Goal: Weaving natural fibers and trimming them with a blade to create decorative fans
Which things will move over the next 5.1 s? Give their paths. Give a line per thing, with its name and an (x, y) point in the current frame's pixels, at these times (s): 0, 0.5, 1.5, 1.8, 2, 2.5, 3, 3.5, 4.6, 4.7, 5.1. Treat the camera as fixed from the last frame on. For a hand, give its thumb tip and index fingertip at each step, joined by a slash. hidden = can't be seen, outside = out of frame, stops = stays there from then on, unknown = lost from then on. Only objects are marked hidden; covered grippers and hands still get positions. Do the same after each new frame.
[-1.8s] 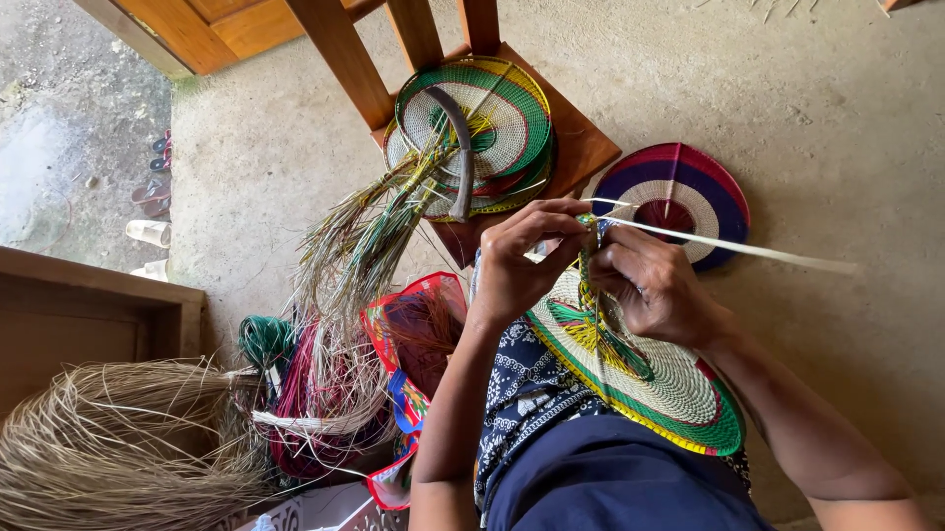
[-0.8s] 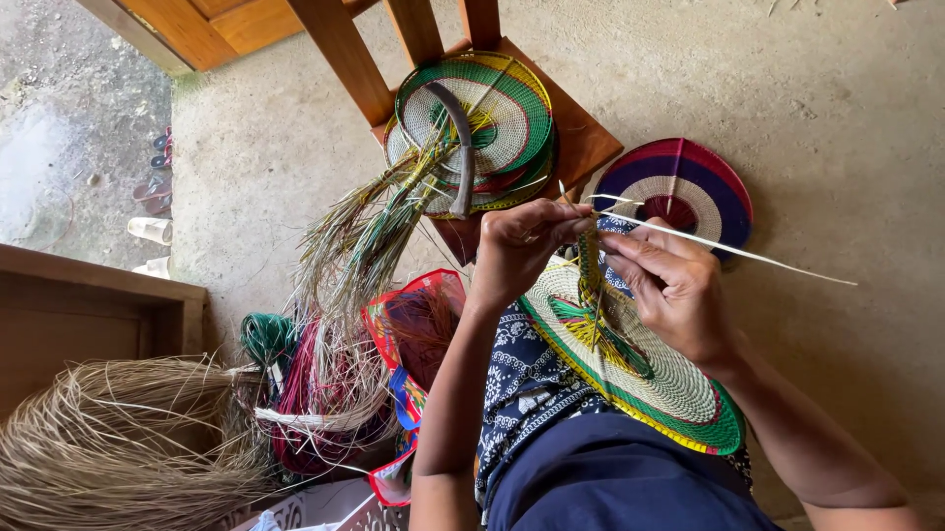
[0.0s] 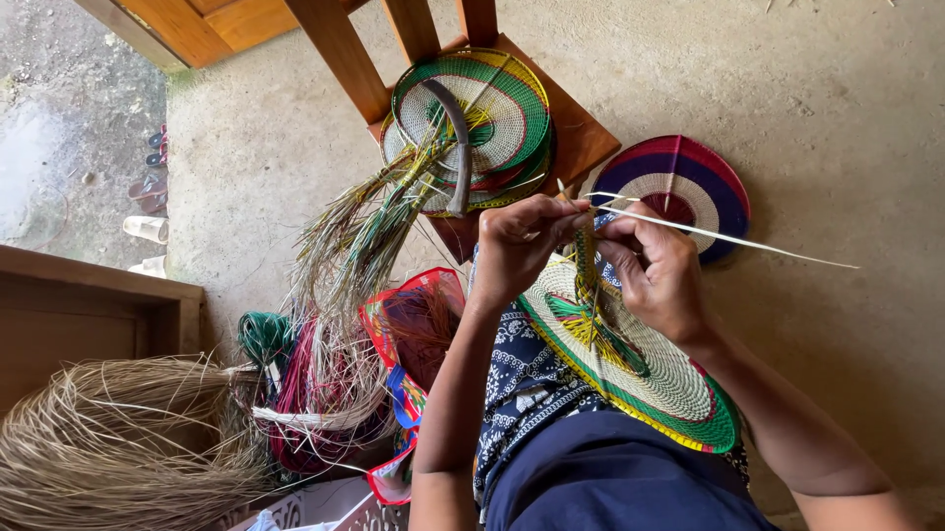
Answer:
left hand: (581, 223)/(578, 215) (577, 220)/(578, 215) (571, 262)/(571, 266) (563, 234)/(548, 229) (555, 227)/(542, 229) (561, 222)/(552, 228) (575, 233)/(563, 232) (578, 242)/(568, 240) (595, 249)/(581, 229) (598, 248)/(583, 230) (598, 251)/(579, 238)
right hand: (599, 242)/(597, 242) (578, 246)/(587, 243) (575, 235)/(582, 235) (570, 237)/(577, 234) (575, 235)/(581, 233) (582, 243)/(585, 246) (572, 260)/(594, 247) (581, 255)/(581, 263) (612, 235)/(604, 222) (605, 226)/(592, 215) (600, 219)/(605, 233)

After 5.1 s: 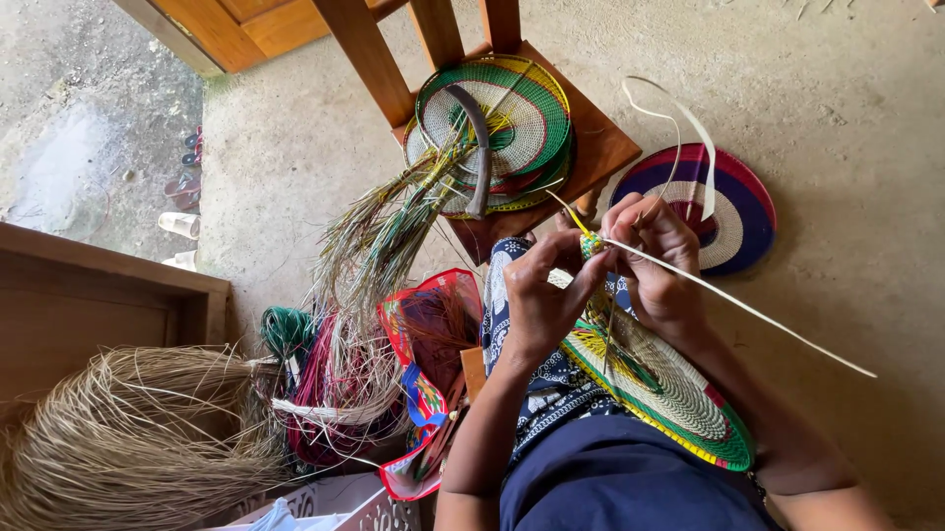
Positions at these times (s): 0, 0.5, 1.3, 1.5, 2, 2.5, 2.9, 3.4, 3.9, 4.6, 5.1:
green, cream and yellow woven fan with braided handle: (644, 372) (642, 375) (646, 362) (645, 361) (643, 363) (653, 363) (658, 365) (589, 254) (595, 328) (612, 336) (612, 338)
left hand: (610, 255)/(591, 242) (606, 257)/(590, 252) (608, 251)/(599, 217) (596, 244)/(593, 221) (601, 253)/(591, 232) (600, 249)/(601, 240) (619, 246)/(600, 231) (586, 215)/(587, 174) (544, 205)/(528, 172) (592, 256)/(580, 230) (601, 264)/(591, 235)
right hand: (614, 224)/(618, 237) (610, 224)/(618, 245) (665, 224)/(646, 249) (664, 230)/(642, 254) (635, 268)/(635, 280) (608, 273)/(618, 297) (607, 271)/(615, 293) (727, 275)/(720, 283) (773, 307)/(765, 302) (593, 272)/(592, 272) (598, 284)/(597, 287)

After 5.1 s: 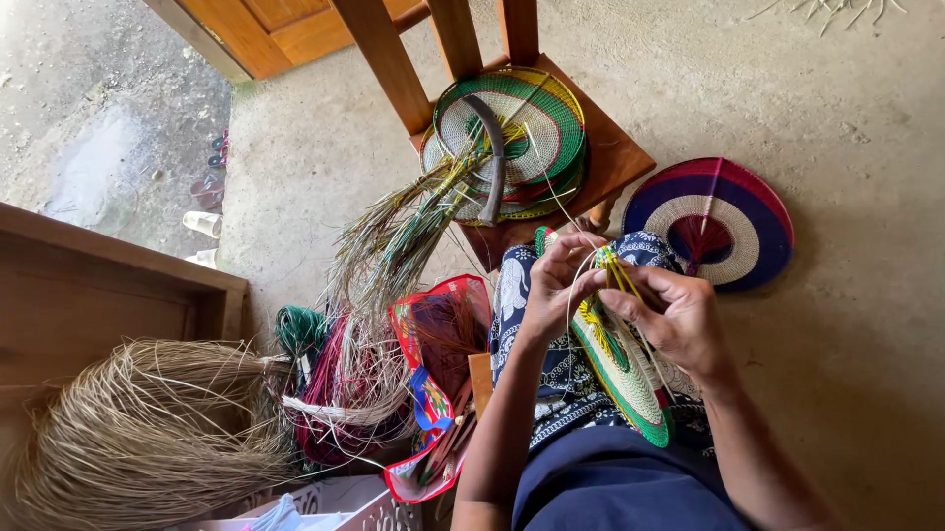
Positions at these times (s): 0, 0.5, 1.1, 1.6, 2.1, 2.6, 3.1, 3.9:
green, cream and yellow woven fan with braided handle: (616, 350) (612, 346) (604, 337) (589, 320) stops
curved knife with wooden handle: (498, 152) (498, 152) (498, 152) (498, 152) (493, 163) (471, 127) (848, 199) (840, 249)
left hand: (608, 277)/(599, 247) (604, 272)/(587, 265) (604, 268)/(594, 263) (542, 260)/(548, 246) (503, 224)/(494, 237) (501, 247)/(499, 253) (732, 391)/(709, 347) (608, 238)/(621, 252)
right hand: (604, 296)/(603, 298) (608, 287)/(604, 288) (629, 303)/(628, 325) (708, 343)/(699, 350) (703, 337)/(696, 351) (744, 300)/(740, 295) (826, 328)/(806, 253) (830, 321)/(837, 292)

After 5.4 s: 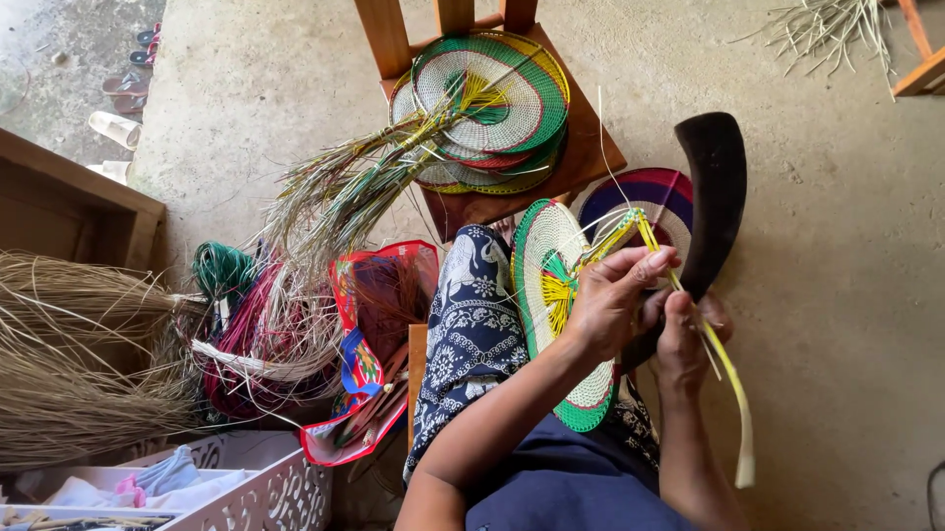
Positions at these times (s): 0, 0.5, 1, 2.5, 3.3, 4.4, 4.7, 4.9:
curved knife with wooden handle: (704, 258) (660, 265) (590, 245) (478, 238) (752, 267) (592, 191) (587, 202) (583, 199)
yellow and cream fiber offcuts: hidden hidden (713, 350) (646, 327) hidden hidden hidden hidden
left hand: (661, 258)/(666, 254) (649, 250)/(653, 252) (571, 267)/(582, 243) (587, 300)/(573, 296) (399, 284)/(392, 290) (391, 359)/(404, 365) stops
right hand: (674, 285)/(660, 306) (650, 293)/(630, 319) (620, 289)/(621, 293) (580, 305)/(572, 306) (793, 291)/(761, 308) (598, 180)/(596, 198) (596, 200)/(595, 204) (585, 189)/(600, 186)

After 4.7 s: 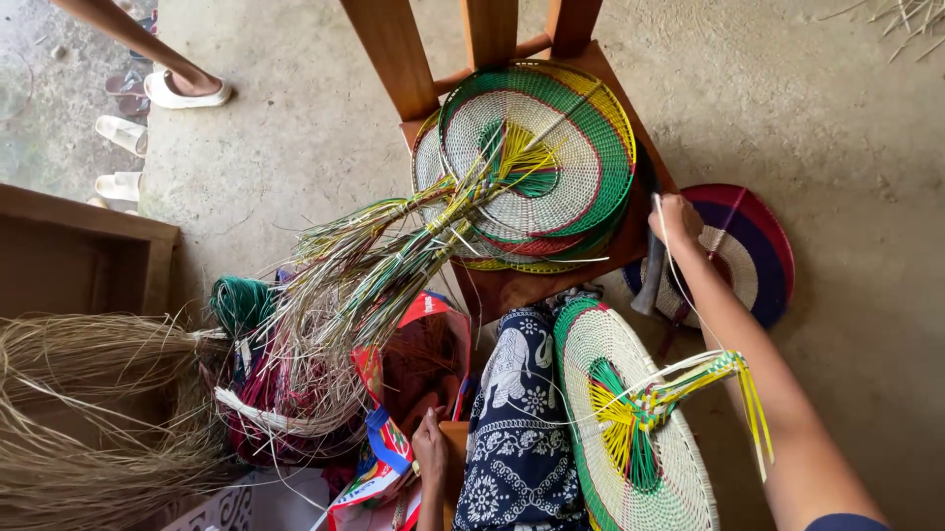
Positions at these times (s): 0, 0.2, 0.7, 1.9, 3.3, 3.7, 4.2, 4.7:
green, cream and yellow woven fan with braided handle: (635, 422) (635, 422) (635, 422) (646, 499) outside outside outside outside
curved knife with wooden handle: (657, 229) (654, 229) (705, 228) stops
left hand: (429, 409)/(443, 409) (431, 408)/(444, 407) (427, 396)/(432, 388) (670, 383)/(694, 369) (642, 448)/(654, 431) (562, 496)/(561, 490) (518, 496)/(518, 494) (519, 486)/(518, 480)
right hand: (662, 210)/(659, 213) (650, 198)/(668, 193) (698, 266)/(693, 267) (647, 433)/(634, 414) (678, 485)/(669, 475) outside/(607, 525) outside/(539, 530) outside

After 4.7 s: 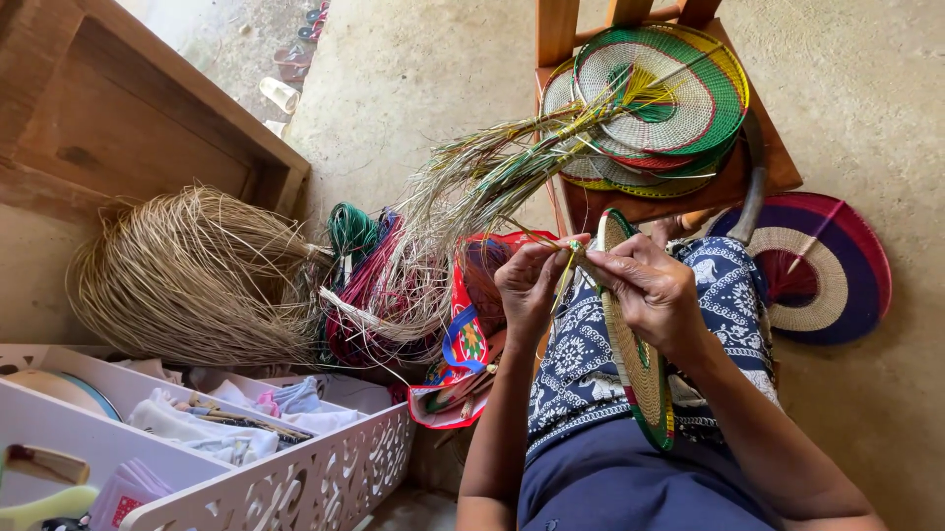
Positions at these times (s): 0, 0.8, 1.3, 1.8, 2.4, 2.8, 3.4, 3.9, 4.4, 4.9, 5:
green, cream and yellow woven fan with braided handle: (632, 330) (637, 337) (638, 339) (645, 341) (645, 343) (658, 350) (720, 364) (727, 370) (722, 371) (709, 366) (707, 366)
left hand: (570, 255)/(570, 252) (562, 250)/(562, 248) (575, 270)/(573, 274) (569, 255)/(563, 256) (567, 259)/(558, 262) (607, 252)/(597, 253) (795, 230)/(787, 230) (826, 243)/(829, 241) (824, 250)/(815, 245) stops
right hand: (596, 265)/(586, 257) (582, 253)/(583, 260) (589, 250)/(590, 259) (593, 252)/(592, 258) (600, 249)/(595, 260) (611, 269)/(621, 246) (734, 253)/(760, 234) (744, 262)/(772, 246) (739, 262)/(763, 247) (735, 264)/(758, 252) (734, 265)/(757, 252)

